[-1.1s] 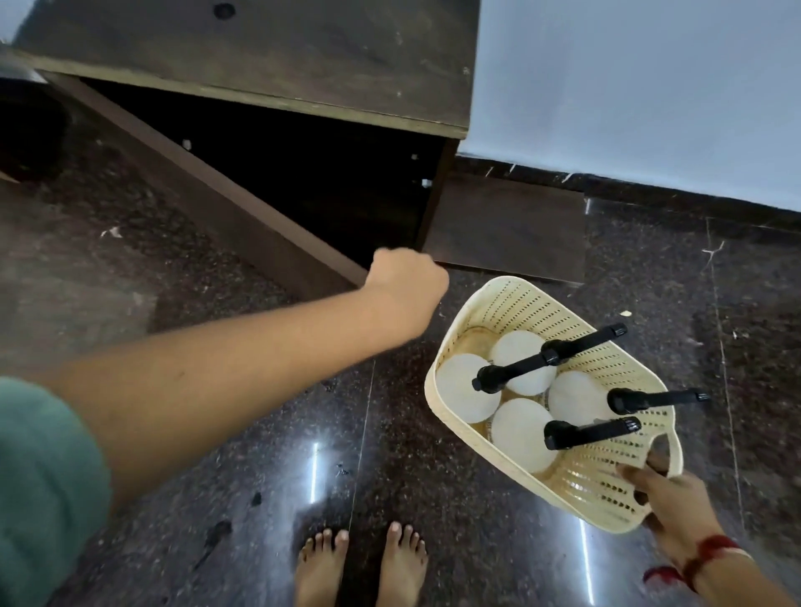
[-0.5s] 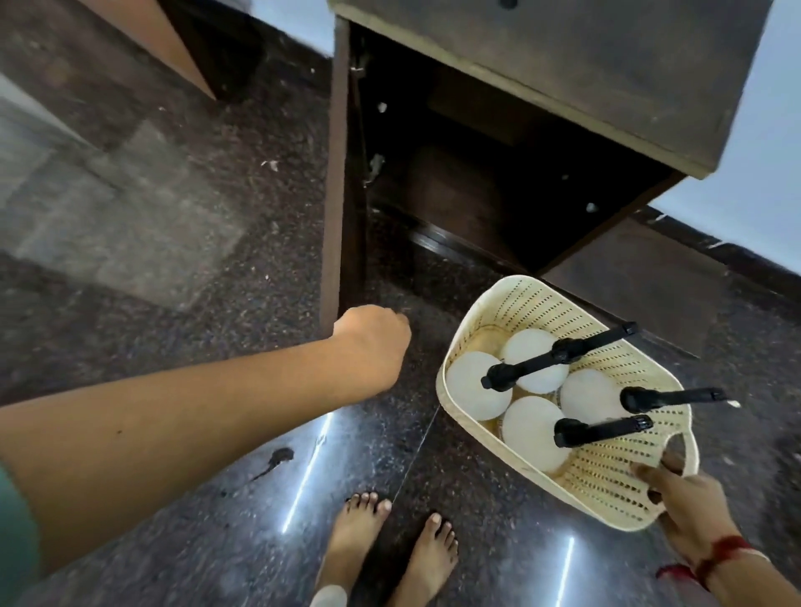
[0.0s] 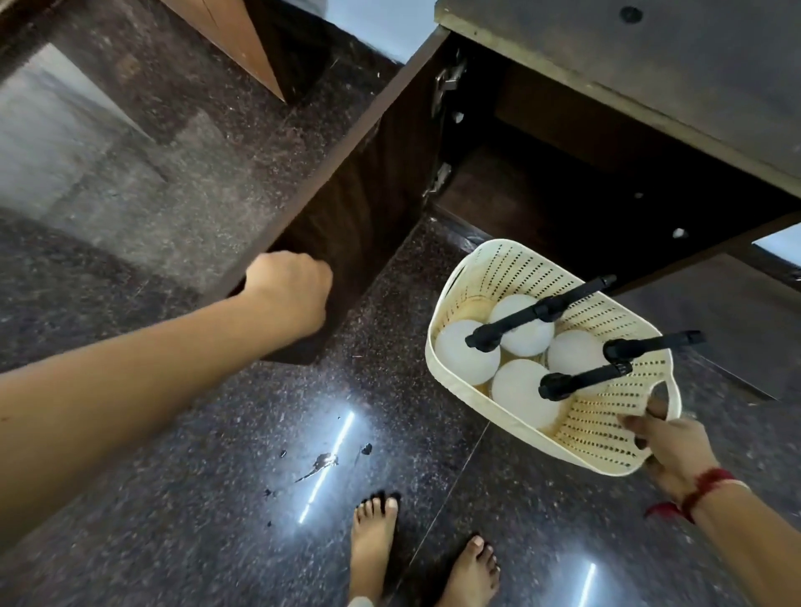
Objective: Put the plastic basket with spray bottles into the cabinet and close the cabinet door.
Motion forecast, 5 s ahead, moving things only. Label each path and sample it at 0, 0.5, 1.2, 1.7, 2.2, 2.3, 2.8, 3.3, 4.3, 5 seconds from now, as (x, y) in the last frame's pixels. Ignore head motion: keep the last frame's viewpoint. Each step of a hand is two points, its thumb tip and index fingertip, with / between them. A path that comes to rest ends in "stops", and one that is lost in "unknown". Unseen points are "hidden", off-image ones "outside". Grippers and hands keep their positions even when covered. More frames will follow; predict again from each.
cream plastic basket with spray bottles: (551, 357) (544, 331) (530, 242) (532, 206) (537, 194) (538, 190) (550, 174) stops
dark brown cabinet door: (348, 219) (337, 184) (400, 139) (400, 139) (400, 139) (400, 139) (400, 139) (400, 139) (304, 219) (432, 249)
left hand: (318, 289)/(313, 271) (317, 242)/(299, 236) (441, 217)/(448, 213) (458, 184)/(463, 179) (469, 174)/(471, 167) (471, 171)/(473, 163) (484, 156)/(481, 146) (460, 181)/(458, 166) (257, 219)/(224, 189) (459, 336)/(416, 320)
right hand: (620, 425)/(620, 407) (609, 393)/(615, 383) (589, 295)/(591, 286) (586, 241)/(591, 234) (597, 220)/(597, 214) (598, 216)/(602, 208) (607, 194)/(606, 191) (554, 215)/(592, 193) (273, 197)/(272, 143) (415, 263)/(419, 263)

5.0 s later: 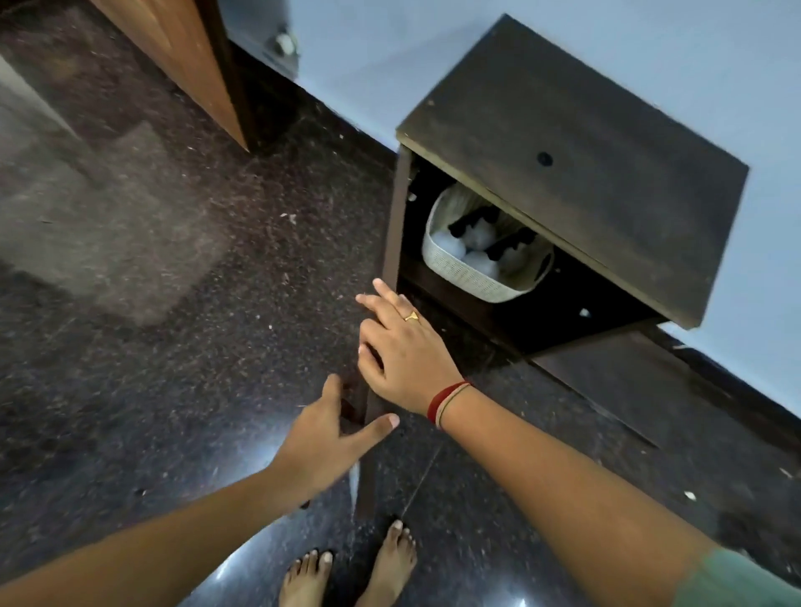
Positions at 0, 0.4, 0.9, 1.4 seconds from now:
dark brown cabinet door: (379, 332) (454, 309) (495, 265) (502, 268)
left hand: (399, 418)/(361, 395) (530, 411)/(478, 363) (528, 357)/(522, 293) (499, 309)/(505, 241)
right hand: (363, 346)/(367, 343) (479, 356)/(461, 301) (540, 314)/(520, 270) (531, 306)/(533, 253)

